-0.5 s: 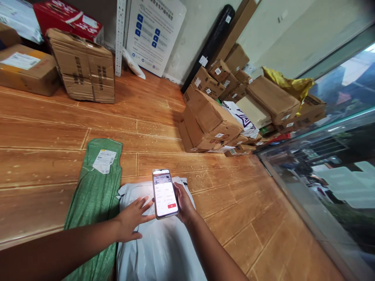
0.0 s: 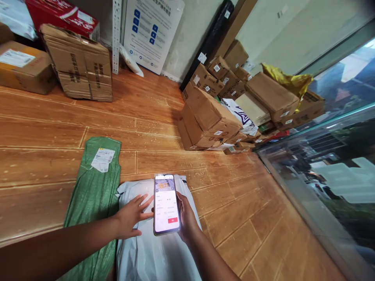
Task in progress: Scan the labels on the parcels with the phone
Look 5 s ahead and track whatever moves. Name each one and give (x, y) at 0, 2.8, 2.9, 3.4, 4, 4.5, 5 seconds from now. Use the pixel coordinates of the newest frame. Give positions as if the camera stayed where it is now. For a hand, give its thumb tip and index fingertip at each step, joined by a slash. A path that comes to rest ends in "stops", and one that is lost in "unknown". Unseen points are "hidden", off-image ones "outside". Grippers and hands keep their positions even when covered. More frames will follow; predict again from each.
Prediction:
smartphone: (166, 204) (169, 196) (167, 198) (123, 213) (95, 169) (93, 170) (86, 174)
left hand: (143, 239)/(156, 214) (145, 193)/(140, 188) (145, 191)/(141, 185) (48, 269)/(69, 245) (76, 273)/(90, 239) stops
right hand: (174, 191)/(162, 192) (174, 191)/(167, 185) (173, 194)/(167, 187) (132, 193)/(116, 202) (110, 155)/(92, 157) (108, 155)/(91, 159) (90, 171)/(94, 163)

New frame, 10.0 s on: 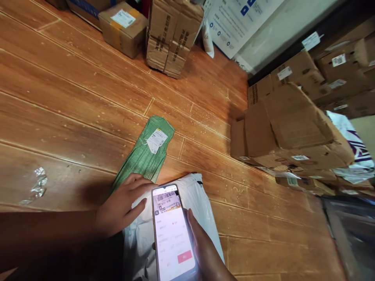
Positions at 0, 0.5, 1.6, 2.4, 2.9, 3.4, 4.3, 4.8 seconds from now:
smartphone: (173, 234) (174, 230) (149, 222) (153, 217) (154, 217) (155, 217) (181, 237) (182, 242)
pale grey plastic mailer parcel: (173, 238) (173, 237) (185, 233) (194, 239) (191, 240) (189, 241) (165, 241) (164, 247)
left hand: (147, 197)/(163, 186) (148, 194)/(160, 186) (158, 172)/(167, 178) (177, 172)/(184, 179) (176, 173)/(184, 180) (173, 172)/(180, 179) (156, 187)/(167, 194) (155, 188)/(165, 195)
right hand: (188, 204)/(162, 218) (190, 200)/(163, 209) (175, 209)/(150, 202) (174, 222)/(155, 195) unknown

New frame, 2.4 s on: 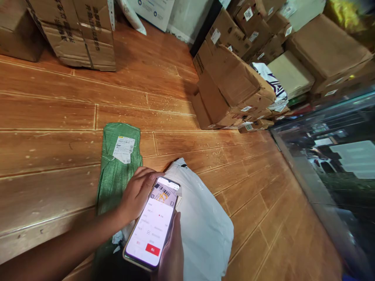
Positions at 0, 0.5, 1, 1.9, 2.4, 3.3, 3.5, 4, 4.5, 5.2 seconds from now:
smartphone: (153, 223) (153, 223) (154, 223) (181, 226) (183, 230) (203, 258) (206, 263) (201, 251) (177, 221) (176, 221)
pale grey plastic mailer parcel: (186, 226) (185, 227) (185, 227) (167, 241) (168, 245) (190, 243) stops
left hand: (155, 174)/(166, 175) (154, 175)/(166, 175) (151, 176)/(162, 177) (138, 200)/(154, 199) (138, 202)/(153, 200) outside/(195, 226) outside/(198, 232) outside/(197, 224) (167, 256)/(169, 209) (161, 260)/(167, 210)

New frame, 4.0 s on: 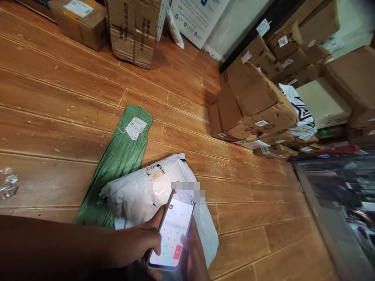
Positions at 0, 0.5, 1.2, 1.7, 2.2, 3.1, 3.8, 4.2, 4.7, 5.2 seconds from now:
smartphone: (172, 230) (160, 203) (160, 204) (160, 207) (165, 196) stops
left hand: (157, 254)/(177, 209) (141, 229)/(157, 191) (133, 231)/(154, 191) (132, 234)/(155, 200) (138, 221)/(155, 193) (138, 220)/(156, 190) (138, 220)/(159, 187) stops
right hand: (182, 232)/(175, 207) (175, 206)/(175, 196) (159, 230)/(161, 210) (148, 236)/(172, 203) (155, 219)/(178, 194) (155, 219)/(164, 197) (155, 217)/(174, 194) (157, 217)/(172, 194) (160, 216)/(167, 199) (161, 216)/(167, 199)

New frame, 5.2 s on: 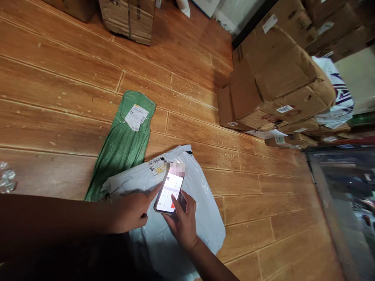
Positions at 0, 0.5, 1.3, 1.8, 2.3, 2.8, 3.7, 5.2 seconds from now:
right hand: (166, 211)/(172, 195) (166, 211)/(171, 195) (167, 214)/(166, 199) (166, 215)/(165, 200) (164, 213)/(163, 197) (174, 213)/(169, 202) (165, 211)/(171, 195) (175, 211)/(181, 194)

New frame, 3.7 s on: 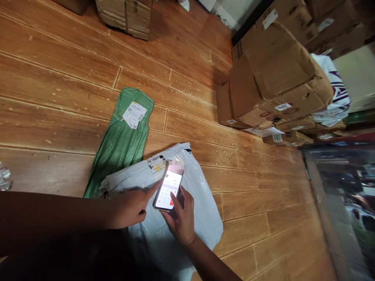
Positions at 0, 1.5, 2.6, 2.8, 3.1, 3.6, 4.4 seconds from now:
right hand: (164, 208)/(170, 192) (174, 208)/(180, 191) (171, 190)/(177, 183) (167, 194)/(178, 182) (165, 198)/(178, 183) (170, 192)/(177, 183) (171, 195)/(178, 182)

